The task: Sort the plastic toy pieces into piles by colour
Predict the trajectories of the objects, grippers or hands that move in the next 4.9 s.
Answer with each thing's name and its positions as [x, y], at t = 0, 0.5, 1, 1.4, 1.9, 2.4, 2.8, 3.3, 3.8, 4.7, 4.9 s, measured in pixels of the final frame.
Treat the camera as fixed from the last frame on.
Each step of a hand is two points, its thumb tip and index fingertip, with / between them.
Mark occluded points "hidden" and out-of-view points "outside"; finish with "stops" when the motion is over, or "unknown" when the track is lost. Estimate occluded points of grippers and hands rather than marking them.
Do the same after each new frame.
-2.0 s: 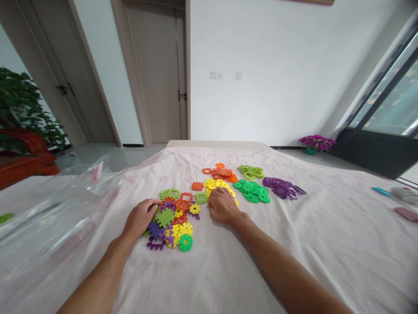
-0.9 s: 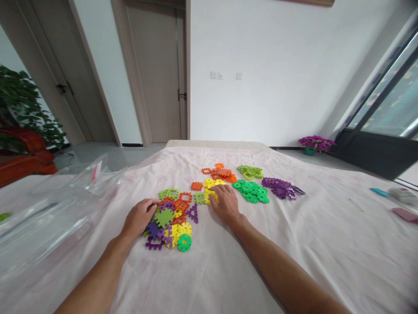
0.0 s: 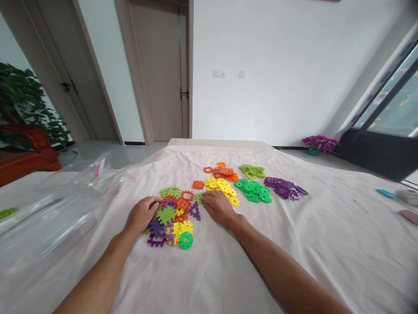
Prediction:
right hand: [204, 204]/[200, 201] [205, 200]/[202, 201] [210, 193]/[208, 189] [217, 190]/[213, 183] [211, 197]/[207, 194] [206, 201]/[205, 203] [205, 202]/[204, 202] [204, 204]/[205, 201] [205, 204]/[205, 200] [207, 202]/[204, 199] [209, 198]/[207, 191]

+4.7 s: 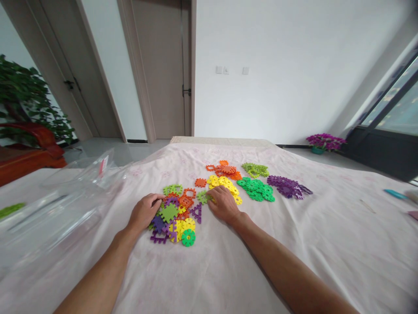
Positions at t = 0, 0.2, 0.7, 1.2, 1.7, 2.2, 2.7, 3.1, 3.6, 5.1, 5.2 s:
lime green square piece: [202, 197] [205, 192] [217, 182] [252, 171] hidden hidden hidden hidden hidden hidden hidden
purple triangle piece: [197, 213] [197, 213] [197, 213] [197, 213] [197, 213] [195, 207] [203, 212] [245, 173] hidden hidden hidden
lime green toothed plate: [169, 212] [169, 212] [169, 212] [169, 212] [169, 212] [169, 212] [169, 212] [169, 212] [170, 213] [170, 195] [170, 198]
purple square frame: [159, 236] [159, 236] [159, 236] [159, 236] [159, 236] [159, 236] [159, 236] [159, 236] hidden [164, 222] [162, 223]
dark purple toothed plate: [159, 223] [159, 223] [159, 223] [159, 223] [159, 223] [159, 223] [159, 223] [159, 223] [161, 225] hidden [164, 208]
left hand: [161, 200]/[165, 199] [160, 201]/[165, 199] [160, 201]/[165, 199] [160, 201]/[165, 199] [160, 200]/[165, 198] [160, 200]/[165, 198] [161, 200]/[165, 199] [162, 200]/[165, 199] [161, 244]/[173, 198] [166, 197]/[163, 182] [154, 193]/[150, 182]
right hand: [210, 200]/[207, 197] [211, 196]/[210, 189] [221, 187]/[223, 179] [249, 174]/[256, 169] [250, 175]/[250, 169] [197, 216]/[193, 203] [203, 209]/[202, 206] [247, 173]/[246, 171] [264, 176]/[261, 169] [223, 184]/[222, 185] [227, 183]/[226, 180]

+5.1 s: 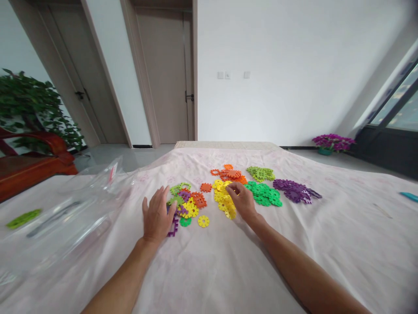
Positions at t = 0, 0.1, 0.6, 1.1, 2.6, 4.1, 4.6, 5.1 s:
orange square piece: [206, 188] [206, 188] [206, 188] [206, 188] [220, 171] hidden hidden hidden
yellow snowflake disc: [204, 222] [204, 222] [202, 221] [217, 200] hidden hidden hidden hidden
orange toothed plate: [199, 200] [199, 200] [199, 200] [199, 200] [199, 200] [233, 174] hidden hidden
left hand: [173, 202]/[169, 188] [162, 199]/[157, 188] [162, 204]/[163, 199] stops
right hand: [228, 189]/[228, 190] [233, 188]/[232, 185] [201, 230]/[202, 223] [217, 201]/[215, 200] [218, 176]/[220, 167] [231, 177]/[229, 171] [199, 218]/[196, 209] [201, 209]/[201, 208]

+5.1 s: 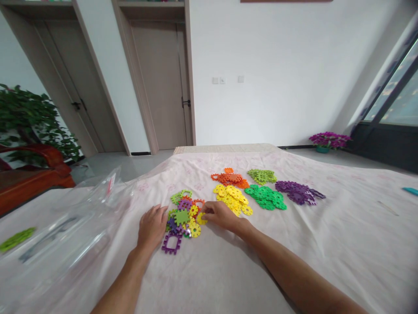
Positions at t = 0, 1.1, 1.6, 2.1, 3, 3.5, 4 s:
lime green toothed plate: [182, 217] [183, 219] [219, 185] [264, 175] hidden hidden hidden
purple gear piece: hidden hidden [186, 226] [186, 226] [186, 226] [189, 225] [251, 176]
left hand: [165, 213]/[167, 208] [174, 217]/[171, 207] [174, 217]/[172, 208] [173, 216]/[172, 208] [172, 215]/[170, 210] stops
right hand: [204, 217]/[204, 216] [188, 233]/[183, 217] [225, 186]/[222, 185] [259, 176]/[260, 172] [192, 237]/[187, 218] [194, 227]/[193, 223] [255, 174]/[252, 176]

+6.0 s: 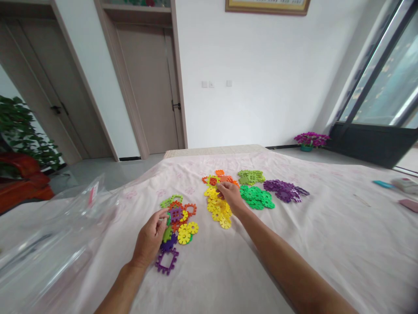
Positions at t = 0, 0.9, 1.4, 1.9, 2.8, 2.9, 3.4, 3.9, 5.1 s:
purple perforated plate: [176, 214] [176, 214] [180, 217] [184, 214] [238, 175] stops
green snowflake disc: [167, 219] [167, 219] [172, 222] [176, 224] [172, 222] [172, 219] [169, 220] [169, 220] hidden
left hand: [165, 220]/[167, 210] [162, 220]/[167, 214] [172, 227]/[179, 219] [174, 227]/[177, 217] [169, 225]/[171, 215] [168, 224]/[170, 213] [166, 221]/[168, 215] [167, 222]/[170, 216] [167, 222]/[170, 218]
right hand: [218, 184]/[218, 189] [195, 213]/[190, 207] [183, 221]/[181, 213] [192, 219]/[183, 208] [230, 181]/[230, 176] [220, 186]/[219, 181] [193, 219]/[192, 213] [192, 218]/[191, 216] [194, 213]/[194, 215]

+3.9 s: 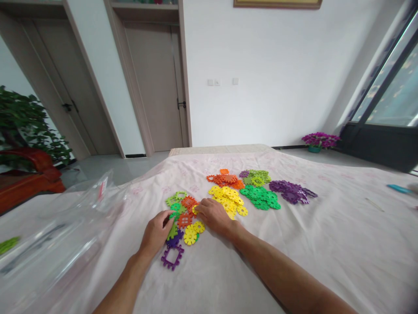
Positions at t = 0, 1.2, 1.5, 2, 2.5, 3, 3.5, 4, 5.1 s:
yellow snowflake disc: [195, 209] [197, 210] [212, 192] hidden hidden hidden hidden hidden hidden
yellow snowflake disc: [199, 227] [199, 227] [199, 227] [199, 227] [199, 224] [212, 192] hidden hidden hidden
right hand: [197, 215]/[195, 213] [199, 211]/[199, 213] [216, 193]/[211, 189] [201, 223]/[197, 219] [201, 233]/[198, 222] [213, 195]/[212, 197] [203, 210]/[202, 211] [195, 235]/[193, 227] [193, 239]/[193, 228]

